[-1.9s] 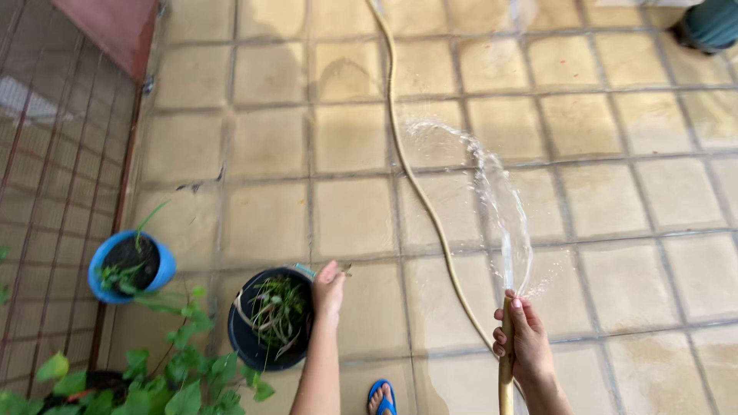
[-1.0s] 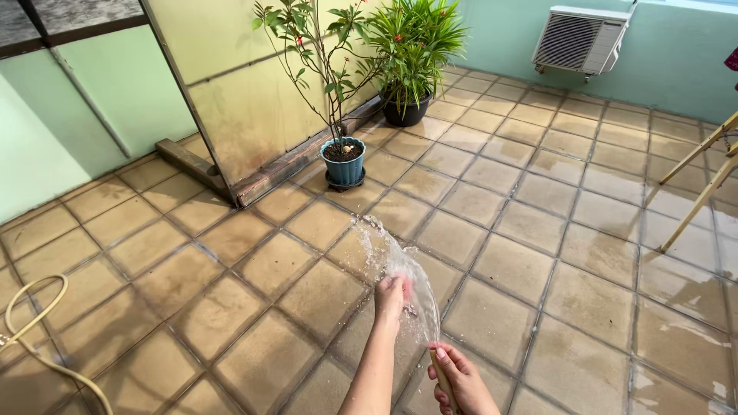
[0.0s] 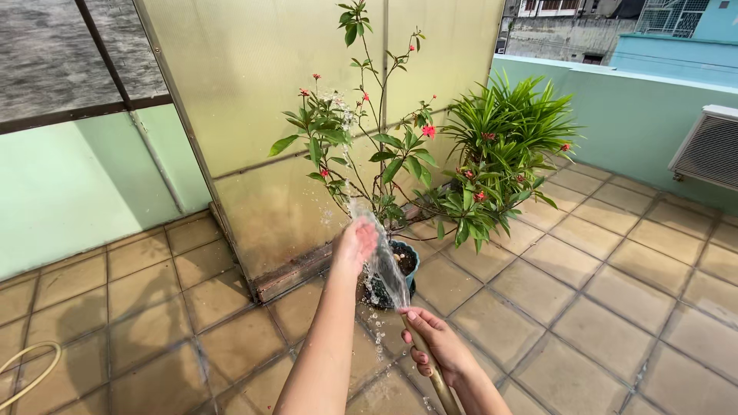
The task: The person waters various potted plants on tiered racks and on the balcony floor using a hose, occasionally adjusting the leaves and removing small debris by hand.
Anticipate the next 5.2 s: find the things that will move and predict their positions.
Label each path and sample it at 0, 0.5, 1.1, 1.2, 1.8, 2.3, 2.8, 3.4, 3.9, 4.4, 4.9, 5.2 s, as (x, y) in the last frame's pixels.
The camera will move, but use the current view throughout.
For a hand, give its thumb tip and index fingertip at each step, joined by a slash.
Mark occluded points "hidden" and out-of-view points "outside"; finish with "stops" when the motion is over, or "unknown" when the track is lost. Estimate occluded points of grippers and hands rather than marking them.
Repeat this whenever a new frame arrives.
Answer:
beige garden hose: (434, 369) (396, 280) (372, 217) (371, 215) (383, 287) (435, 324) (410, 338) (390, 347) (537, 381) (638, 316) (635, 200) (631, 191)
left hand: (363, 220)/(369, 222) (363, 187)/(371, 188) (373, 175)/(381, 177) (374, 179)/(383, 181) (374, 209)/(385, 210) (424, 240)/(434, 242) (400, 249)/(408, 249) (343, 250)/(351, 250) (479, 253)/(487, 255) (539, 232)/(545, 234) (560, 151)/(562, 147) (539, 156)/(534, 154)
right hand: (408, 318)/(396, 317) (388, 256)/(380, 255) (375, 198)/(368, 197) (374, 192)/(367, 192) (386, 266)/(378, 265) (441, 291)/(432, 288) (407, 308)/(397, 306) (376, 308)/(367, 308) (523, 324)/(511, 321) (606, 260)/(592, 262) (599, 166)/(586, 172) (589, 170)/(578, 177)

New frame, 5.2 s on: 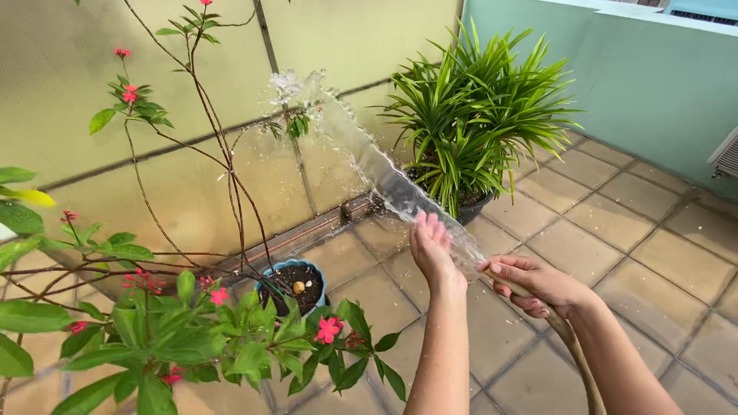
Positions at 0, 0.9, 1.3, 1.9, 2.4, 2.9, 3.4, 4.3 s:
beige garden hose: (560, 327) (432, 271) (374, 290) (364, 301) (368, 300) (387, 292) (471, 239) (475, 173)
left hand: (420, 220)/(422, 208) (372, 257)/(379, 257) (308, 298)/(312, 296) (305, 311)/(306, 310) (305, 306)/(306, 308) (336, 286)/(340, 288) (450, 174)/(454, 175) (437, 139)/(434, 138)
right hand: (496, 265)/(479, 269) (406, 262)/(402, 270) (339, 288)/(338, 296) (330, 298)/(329, 305) (336, 297)/(336, 304) (365, 282)/(363, 289) (470, 230)/(464, 231) (468, 156)/(461, 160)

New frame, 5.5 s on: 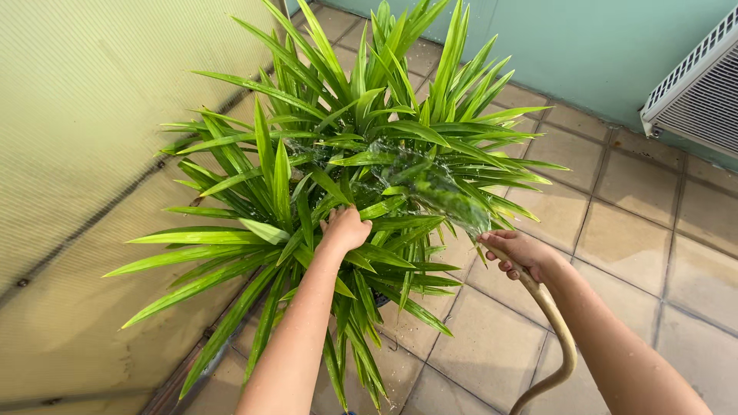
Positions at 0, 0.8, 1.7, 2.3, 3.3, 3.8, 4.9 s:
beige garden hose: (549, 309) (525, 373) outside outside outside (494, 407) (496, 406)
left hand: (368, 224)/(353, 211) (379, 296)/(367, 284) (363, 329)/(351, 322) (381, 338)/(371, 329) (409, 344)/(397, 335) (391, 339)/(379, 331) (390, 301)/(383, 293)
right hand: (480, 240)/(476, 248) (463, 331)/(458, 336) (454, 373)/(449, 376) (463, 355)/(456, 358) (463, 373)/(466, 380) (443, 350)/(438, 353) (447, 346)/(442, 350)

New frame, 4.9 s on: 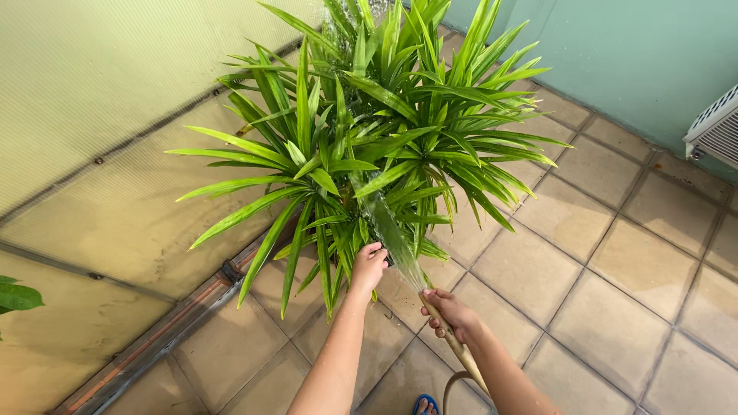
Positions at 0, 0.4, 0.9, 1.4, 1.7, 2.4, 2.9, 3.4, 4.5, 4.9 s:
beige garden hose: (459, 348) (486, 360) (464, 355) (440, 371) (435, 386) (458, 411) (491, 403) (516, 343) (534, 372) (525, 371)
left hand: (385, 250)/(380, 245) (393, 269)/(389, 265) (384, 277)/(381, 273) (355, 276)/(343, 271) (358, 286)/(348, 280) (370, 299)/(364, 294) (383, 289)/(380, 283) (396, 264)/(390, 259) (408, 294)/(401, 290) (402, 294)/(395, 290)
right hand: (426, 291)/(421, 295) (465, 295)/(463, 302) (437, 293)/(434, 298) (399, 312)/(396, 317) (396, 329)/(395, 334) (429, 347)/(425, 351) (466, 331)/(462, 336) (476, 278)/(467, 281) (499, 317)/(497, 323) (479, 317)/(473, 319)

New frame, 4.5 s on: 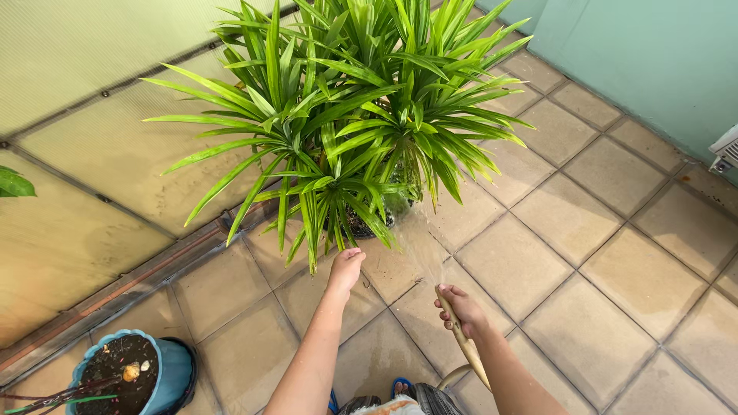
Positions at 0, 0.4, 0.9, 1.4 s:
beige garden hose: (465, 342) (447, 334) (442, 334) (444, 344)
right hand: (443, 287)/(441, 293) (415, 278)/(411, 281) (421, 270)/(415, 272) (414, 290)/(413, 296)

